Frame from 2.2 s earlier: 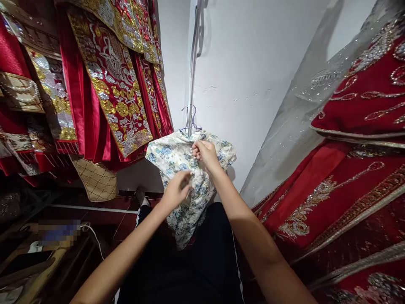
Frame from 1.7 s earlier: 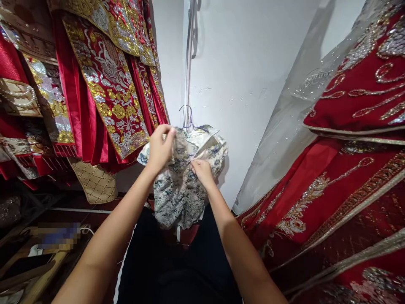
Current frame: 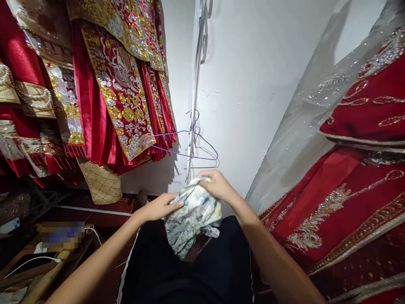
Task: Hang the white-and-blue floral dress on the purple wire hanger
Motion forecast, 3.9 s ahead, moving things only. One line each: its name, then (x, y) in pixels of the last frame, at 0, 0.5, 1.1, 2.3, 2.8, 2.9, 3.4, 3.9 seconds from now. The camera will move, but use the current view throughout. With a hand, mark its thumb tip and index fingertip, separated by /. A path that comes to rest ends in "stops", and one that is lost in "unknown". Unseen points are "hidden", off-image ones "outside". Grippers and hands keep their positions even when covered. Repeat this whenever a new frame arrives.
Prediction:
white-and-blue floral dress: (193, 215) (180, 203) (185, 193) (191, 184) (199, 177) (200, 177) (193, 205) (174, 207)
purple wire hanger: (187, 143) (187, 143) (187, 143) (187, 143) (202, 125) (205, 123) (177, 154) (170, 171)
left hand: (184, 199)/(184, 204) (152, 195)/(149, 197) (171, 148)/(177, 144) (167, 141)/(167, 144) (161, 137)/(162, 137) (157, 137)/(159, 137) (192, 161)/(188, 159) (165, 154)/(163, 159)
right hand: (199, 182)/(195, 183) (200, 163)/(195, 161) (209, 170)/(201, 164) unknown

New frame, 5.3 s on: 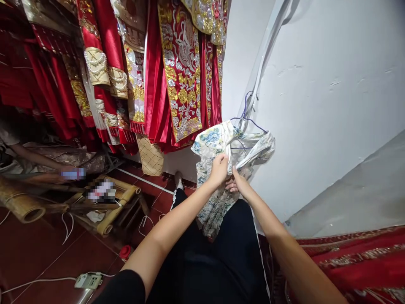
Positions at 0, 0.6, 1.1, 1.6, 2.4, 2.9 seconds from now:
white-and-blue floral dress: (225, 173) (229, 170) (237, 172) (235, 170) (243, 177) (223, 172)
left hand: (230, 156)/(228, 163) (231, 193)/(233, 185) (233, 189)/(235, 190) (231, 192)/(232, 193) (260, 126)/(257, 131) (188, 144)/(188, 145)
right hand: (230, 168)/(227, 180) (233, 179)/(233, 191) (235, 181)/(235, 189) (254, 130)/(257, 133) (256, 133)/(253, 141) (228, 176)/(227, 185)

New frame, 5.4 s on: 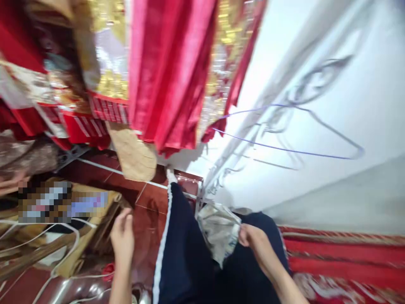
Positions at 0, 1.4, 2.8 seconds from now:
white-and-blue floral dress: (220, 231) (315, 273) (282, 211)
left hand: (130, 215)/(129, 210) (291, 241)/(257, 238) (238, 159)/(231, 153)
right hand: (238, 218)/(241, 238) (351, 227)/(325, 226) (335, 169)/(333, 180)

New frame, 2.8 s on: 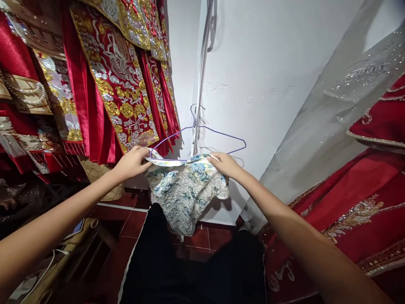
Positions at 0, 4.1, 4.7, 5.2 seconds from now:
white-and-blue floral dress: (185, 190) (201, 188) (188, 177) (187, 183)
purple wire hanger: (196, 142) (204, 137) (195, 142) (195, 142)
left hand: (151, 162)/(150, 160) (166, 165)/(180, 169) (186, 193)/(183, 186) (183, 194)/(178, 186)
right hand: (208, 158)/(214, 165) (254, 151)/(253, 154) (218, 194)/(213, 197) (197, 191)/(199, 205)

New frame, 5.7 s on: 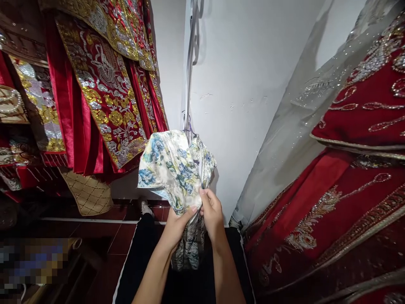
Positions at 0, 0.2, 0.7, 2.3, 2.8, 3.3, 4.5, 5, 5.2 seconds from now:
white-and-blue floral dress: (182, 182) (178, 186) (187, 185) (197, 194) (196, 240) (190, 215) (188, 181) (193, 184) (185, 184)
purple wire hanger: (189, 133) (189, 133) (189, 133) (189, 133) (189, 133) (189, 133) (189, 133) (189, 133) (179, 139)
left hand: (195, 207)/(189, 192) (181, 204)/(174, 194) (187, 205)/(186, 200) (161, 188)/(167, 189) (208, 204)/(213, 206) (171, 203)/(166, 206) (155, 146)/(160, 147) (163, 143)/(162, 149) (153, 145)/(152, 152)

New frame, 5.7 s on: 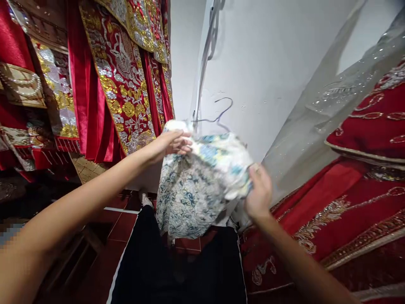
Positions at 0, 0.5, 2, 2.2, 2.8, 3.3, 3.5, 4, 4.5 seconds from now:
white-and-blue floral dress: (197, 179) (163, 212) (187, 183) (188, 180) (189, 190) (186, 179) (187, 179) (197, 179) (191, 183)
purple wire hanger: (214, 126) (176, 177) (193, 136) (192, 134) (193, 146) stops
left hand: (184, 132)/(190, 138) (175, 168)/(172, 175) (194, 182)/(187, 187) (195, 180)/(188, 185) (187, 197)/(184, 195) (193, 204)/(186, 205) (195, 191)/(184, 191) (192, 136)/(176, 132) (196, 148)/(188, 145)
right hand: (244, 170)/(240, 169) (211, 184)/(207, 174) (237, 131)/(232, 137) (236, 128)/(230, 134) (241, 162)/(238, 161) (185, 208)/(186, 212) (186, 207)/(187, 213) (182, 212)/(186, 218) (195, 150)/(193, 153)

